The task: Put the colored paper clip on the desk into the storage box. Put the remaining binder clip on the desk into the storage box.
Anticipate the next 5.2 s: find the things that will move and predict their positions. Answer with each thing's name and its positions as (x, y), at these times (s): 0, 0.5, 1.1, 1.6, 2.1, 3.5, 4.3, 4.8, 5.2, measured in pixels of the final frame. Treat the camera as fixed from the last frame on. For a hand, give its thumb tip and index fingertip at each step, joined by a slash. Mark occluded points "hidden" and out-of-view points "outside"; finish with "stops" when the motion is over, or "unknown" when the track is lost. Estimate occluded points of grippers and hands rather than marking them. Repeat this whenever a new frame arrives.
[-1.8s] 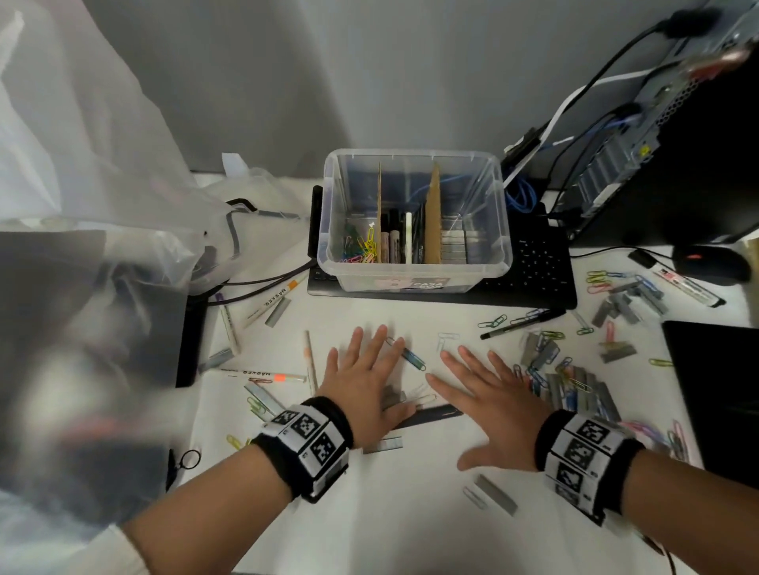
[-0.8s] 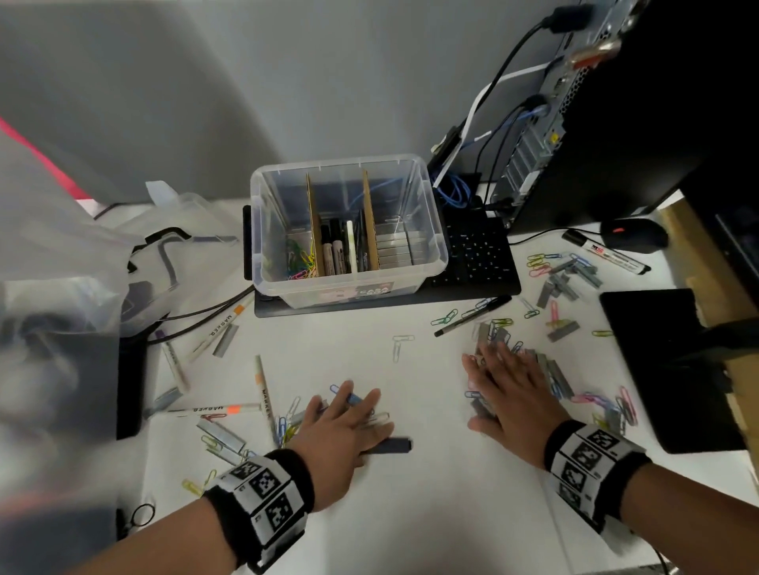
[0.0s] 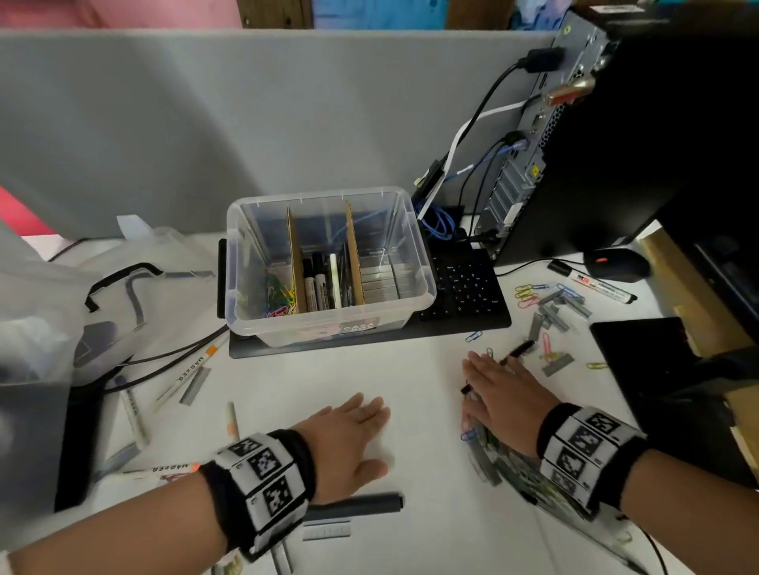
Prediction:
clear plastic storage box with cardboard dividers: (327, 267) (327, 267) (327, 267) (327, 267) (327, 267) (332, 277) (339, 309) (363, 355) (405, 424)
thick dark marker: (351, 507) (382, 513) hidden hidden hidden hidden (247, 520) stops
thin black pen: (504, 362) (472, 381) (522, 386) (533, 404) stops
large blue paper clip: hidden hidden hidden (294, 449) (274, 453) (259, 440) stops
pile of colored paper clips and staples: (510, 456) (515, 453) (532, 479) (542, 432) (556, 476) stops
silver staple strip: (326, 530) (326, 530) (334, 522) (340, 516) hidden hidden (289, 527) stops
left hand: (384, 461)/(388, 402) (426, 491)/(410, 404) (404, 543)/(377, 427) (334, 489)/(366, 435) (339, 496)/(347, 438) (331, 502)/(320, 424) (236, 322)/(234, 318) (242, 314)/(242, 312) (300, 338)/(308, 341)
right hand: (468, 396)/(460, 355) (467, 372)/(464, 337) (471, 415)/(469, 364) (484, 433)/(475, 386) (457, 476)/(454, 412) (412, 270)/(409, 253) (411, 322)/(418, 268) (441, 338)/(442, 312) (473, 431)/(480, 386)

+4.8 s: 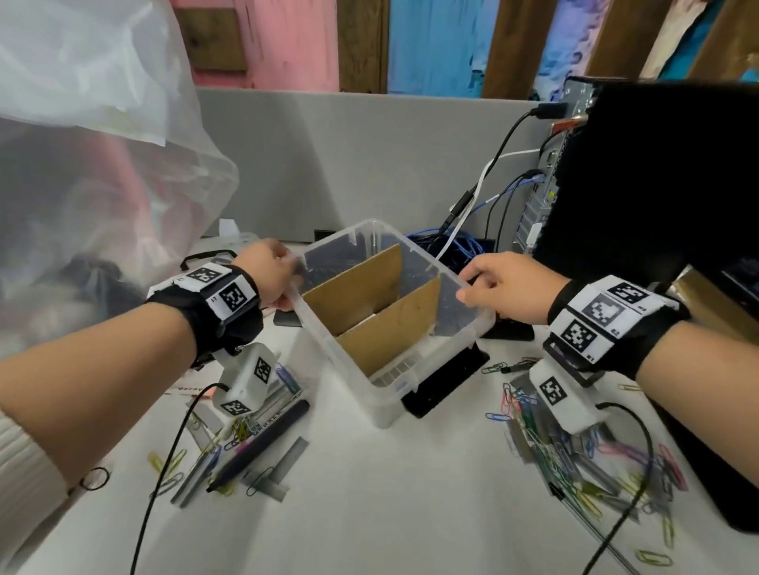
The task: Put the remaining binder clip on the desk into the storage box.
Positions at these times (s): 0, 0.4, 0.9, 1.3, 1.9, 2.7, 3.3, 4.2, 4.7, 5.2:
clear plastic storage box with cardboard dividers: (385, 320) (414, 381) (411, 367) (410, 367) (402, 375) stops
silver staple strip: (288, 459) (288, 459) (288, 459) (288, 459) hidden hidden hidden (375, 329) (386, 333) (384, 321)
left hand: (296, 258)/(296, 260) (335, 284)/(341, 289) (346, 269)/(352, 269) (309, 358)/(309, 367) (309, 446)/(300, 435) (285, 400)/(273, 398) (273, 389)/(270, 388) (371, 289)/(364, 272) (399, 309)/(387, 301) (369, 302)/(397, 305)
right hand: (454, 292)/(458, 280) (475, 367)/(486, 335) (472, 364)/(491, 334) (464, 354)/(483, 316) (284, 409)/(289, 405) (274, 478)/(281, 459) (246, 439)/(246, 432) (384, 300)/(385, 310) (406, 312)/(400, 316) (403, 303)/(402, 308)

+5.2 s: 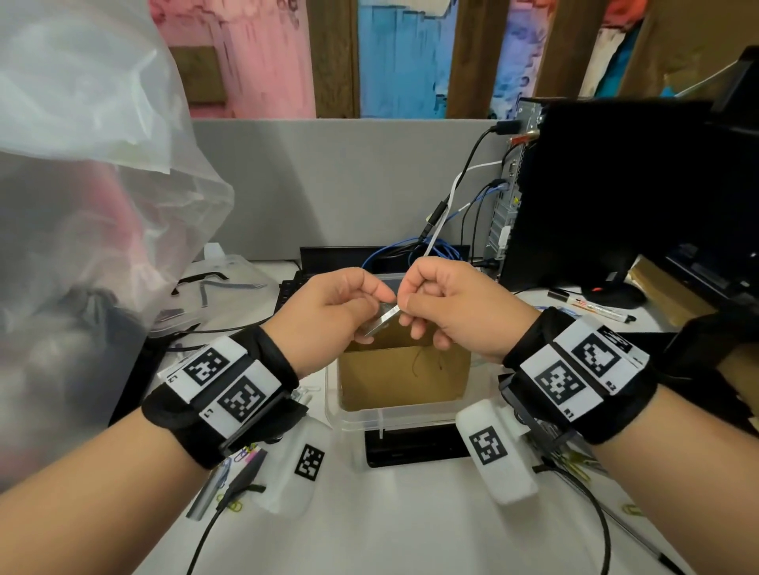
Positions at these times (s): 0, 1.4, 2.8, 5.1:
silver staple strip: (382, 320) (391, 298) (391, 303) hidden
left hand: (367, 303)/(394, 302) (392, 318)/(382, 302) (390, 303)/(381, 291) (376, 317)/(373, 296)
right hand: (399, 300)/(399, 304) (406, 293)/(401, 289) (387, 316)/(369, 279) unknown

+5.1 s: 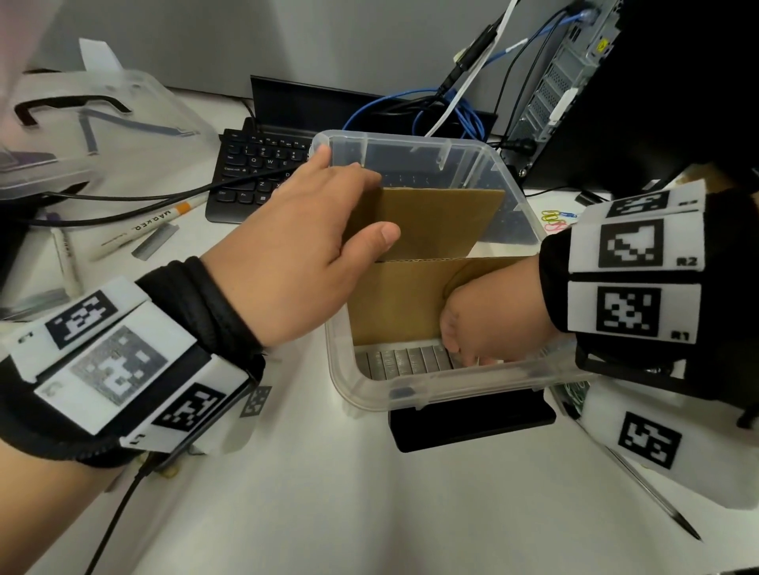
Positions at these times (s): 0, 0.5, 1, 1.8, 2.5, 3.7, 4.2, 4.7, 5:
silver staple strip: hidden hidden hidden hidden hidden (642, 229) (606, 240) (526, 281) (499, 289)
left hand: (402, 216)/(387, 173) (395, 224)/(386, 172) (378, 220)/(390, 166) (354, 211)/(344, 136) (351, 211)/(342, 140) (519, 227)/(504, 166) (606, 257)/(590, 251) (513, 298)/(522, 304) (484, 305)/(499, 307)

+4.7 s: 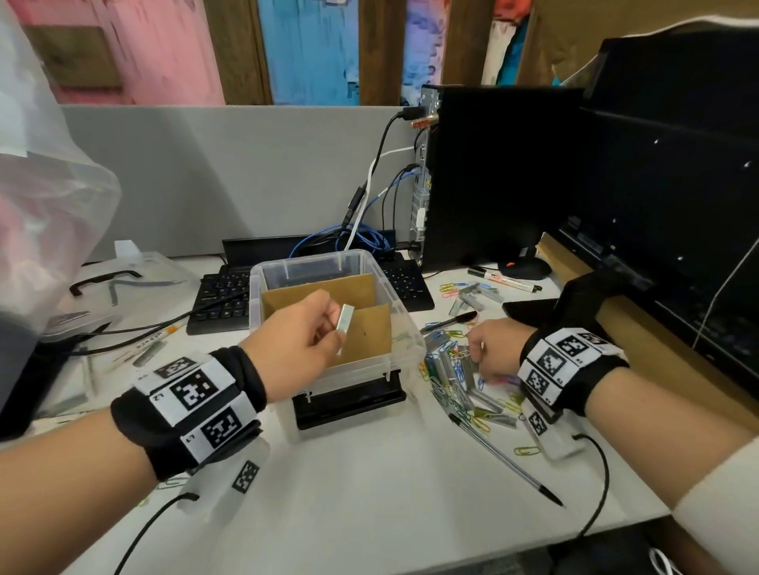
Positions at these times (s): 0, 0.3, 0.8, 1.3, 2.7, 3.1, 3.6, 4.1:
silver staple strip: (345, 318) (332, 326) (330, 327) (325, 321) (322, 311) stops
left hand: (344, 330)/(343, 330) (329, 338)/(331, 335) (331, 337)/(320, 341) (327, 331)/(318, 335) (318, 314)/(323, 303) (319, 317)/(326, 306) (321, 313)/(321, 306) (324, 313)/(320, 310)
right hand: (489, 372)/(478, 364) (467, 371)/(470, 359) (461, 372)/(470, 365) (461, 343)/(464, 348) (329, 316)/(321, 288) (332, 307)/(331, 295) (320, 327)/(320, 290) (311, 346)/(310, 297)

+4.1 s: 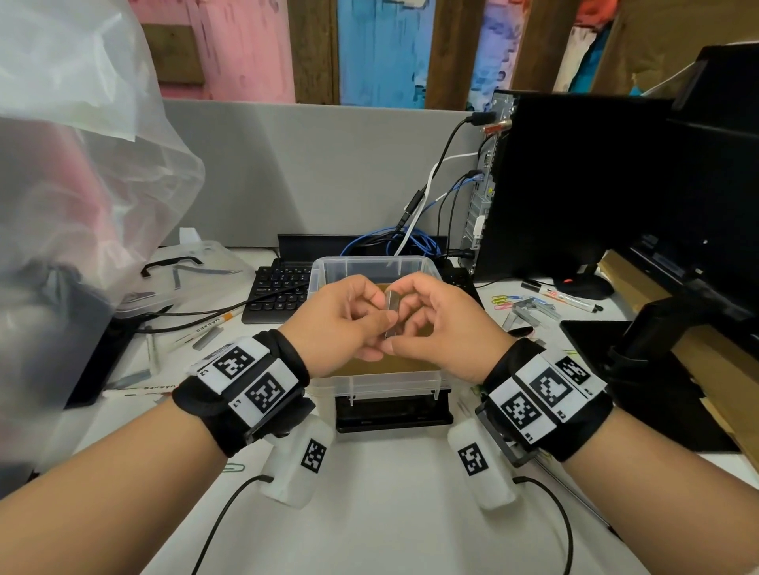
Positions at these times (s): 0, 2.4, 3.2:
silver staple strip: (390, 311) hidden (415, 399)
silver staple strip: (394, 314) hidden (423, 398)
left hand: (392, 314)/(387, 310) (356, 323)/(361, 305) (346, 315)/(360, 310)
right hand: (378, 347)/(380, 297) (420, 381)/(421, 392) (420, 382)/(419, 396)

